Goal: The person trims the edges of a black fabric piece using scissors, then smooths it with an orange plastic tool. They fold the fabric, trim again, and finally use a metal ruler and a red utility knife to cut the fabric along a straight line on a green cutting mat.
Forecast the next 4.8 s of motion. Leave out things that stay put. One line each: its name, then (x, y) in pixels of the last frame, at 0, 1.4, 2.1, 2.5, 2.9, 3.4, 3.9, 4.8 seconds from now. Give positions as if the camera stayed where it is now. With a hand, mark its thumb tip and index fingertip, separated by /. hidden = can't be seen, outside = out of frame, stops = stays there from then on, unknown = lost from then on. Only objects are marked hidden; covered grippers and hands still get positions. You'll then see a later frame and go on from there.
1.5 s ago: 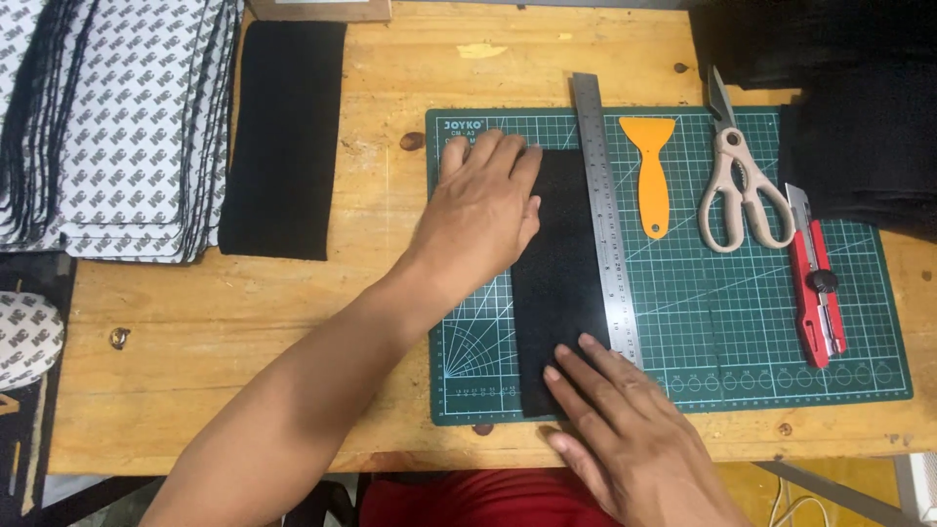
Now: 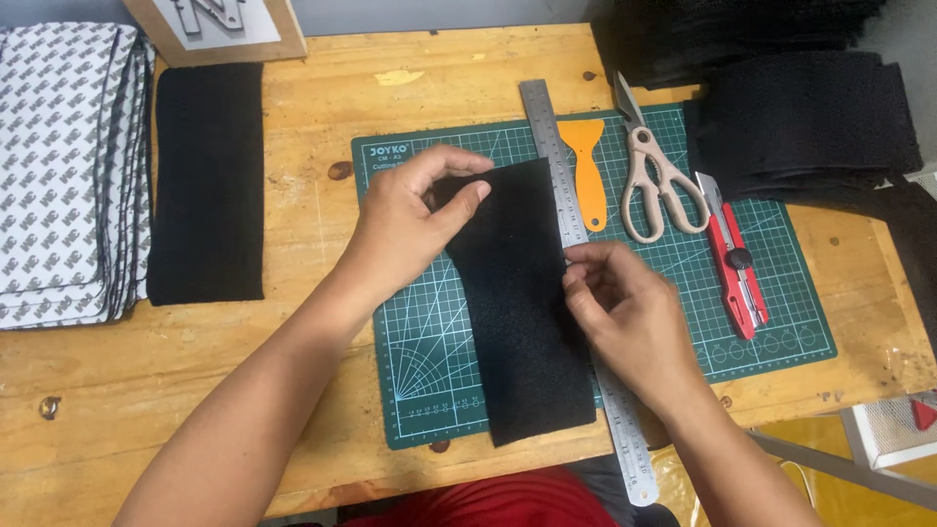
black rectangular fabric piece: (517, 297) (512, 293) (511, 297) (506, 299) (506, 298) (509, 306) (508, 303) (502, 284)
metal ruler: (577, 246) (589, 261) (577, 275) (545, 278) (546, 274) (553, 265) (557, 260) (552, 241)
left hand: (476, 189)/(487, 164) (514, 264)/(519, 209) (516, 264)/(512, 201) (514, 262)/(507, 191) (517, 258)/(520, 201) (537, 277)/(523, 198) (538, 272)/(521, 193) (532, 256)/(518, 181)
right hand: (568, 284)/(565, 255) (617, 465)/(625, 415) (586, 457)/(592, 424) (537, 470)/(555, 440) (529, 473)/(548, 431) (537, 470)/(546, 423) (543, 467)/(554, 419) (545, 474)/(556, 405)

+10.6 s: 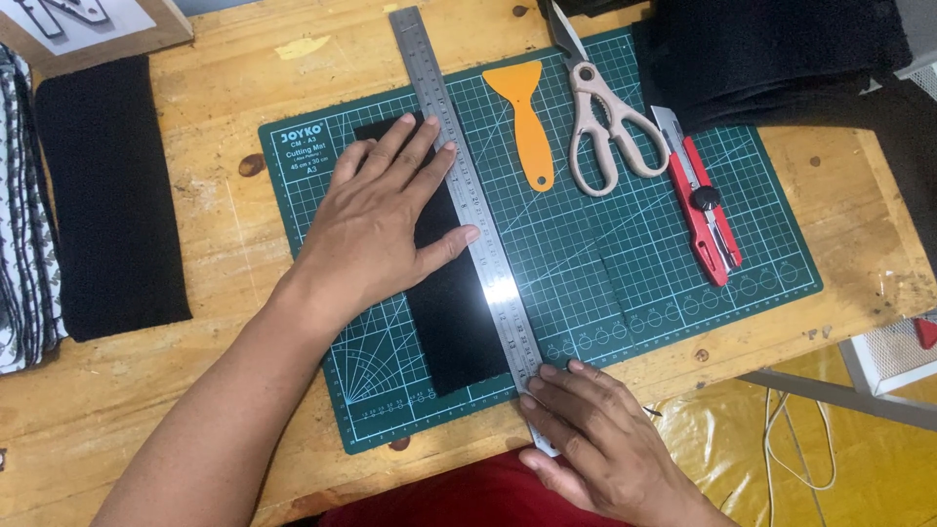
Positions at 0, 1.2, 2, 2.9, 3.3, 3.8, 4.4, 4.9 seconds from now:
red utility knife: (698, 196) (698, 196) (698, 196) (694, 191) (721, 176) (503, 169) (480, 159) (478, 158)
left hand: (473, 231)/(452, 145) (481, 231)/(451, 144) (516, 312)/(468, 152) stops
right hand: (515, 455)/(523, 406) (514, 450)/(519, 402) (512, 454)/(520, 403) (684, 218)/(726, 173) (710, 211)/(737, 191) (504, 212)/(507, 135) (477, 193)/(482, 116) (473, 190)/(478, 118)

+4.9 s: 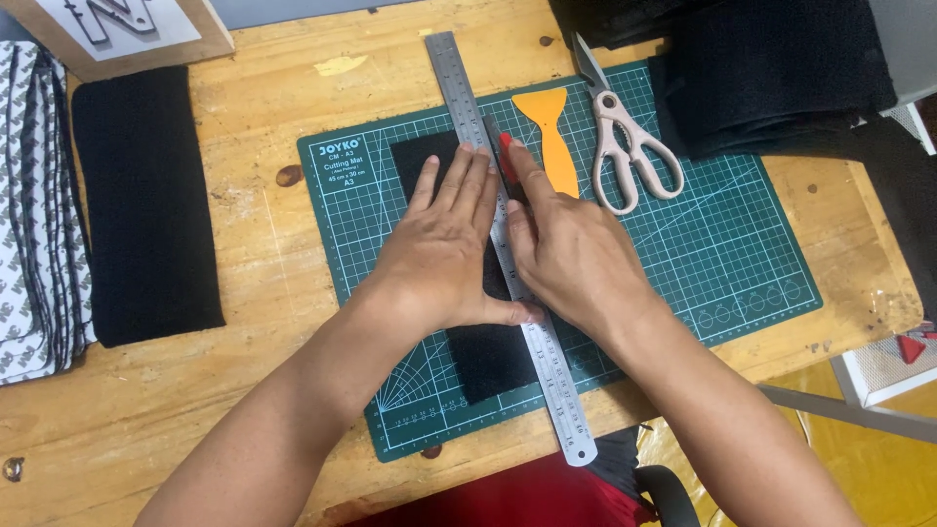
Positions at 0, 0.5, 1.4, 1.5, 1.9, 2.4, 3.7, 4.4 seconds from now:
red utility knife: (515, 176) (513, 179) (520, 205) (522, 211) (528, 228) (538, 259) (563, 335) (584, 381)
right hand: (511, 205)/(514, 139) (505, 209)/(511, 145) (516, 243)/(521, 174) (519, 249)/(521, 178) (523, 270)/(529, 195) (530, 305)/(538, 227) (561, 394)/(567, 312) (589, 450)/(615, 386)

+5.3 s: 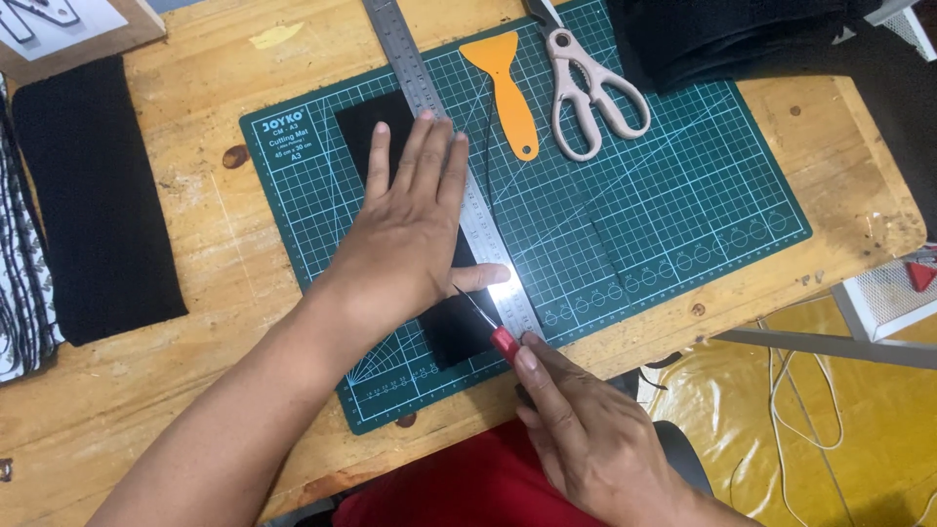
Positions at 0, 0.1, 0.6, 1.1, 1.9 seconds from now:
red utility knife: (512, 354) (514, 354) (515, 353) (568, 314) (531, 296)
left hand: (511, 280)/(464, 135) (510, 278)/(469, 154) (524, 287)/(484, 208) (529, 327)/(480, 202) (524, 325)/(482, 207)
right hand: (528, 400)/(529, 354) (528, 402)/(531, 355) (530, 402)/(534, 355) (571, 388)/(591, 316) (536, 345)/(533, 268)

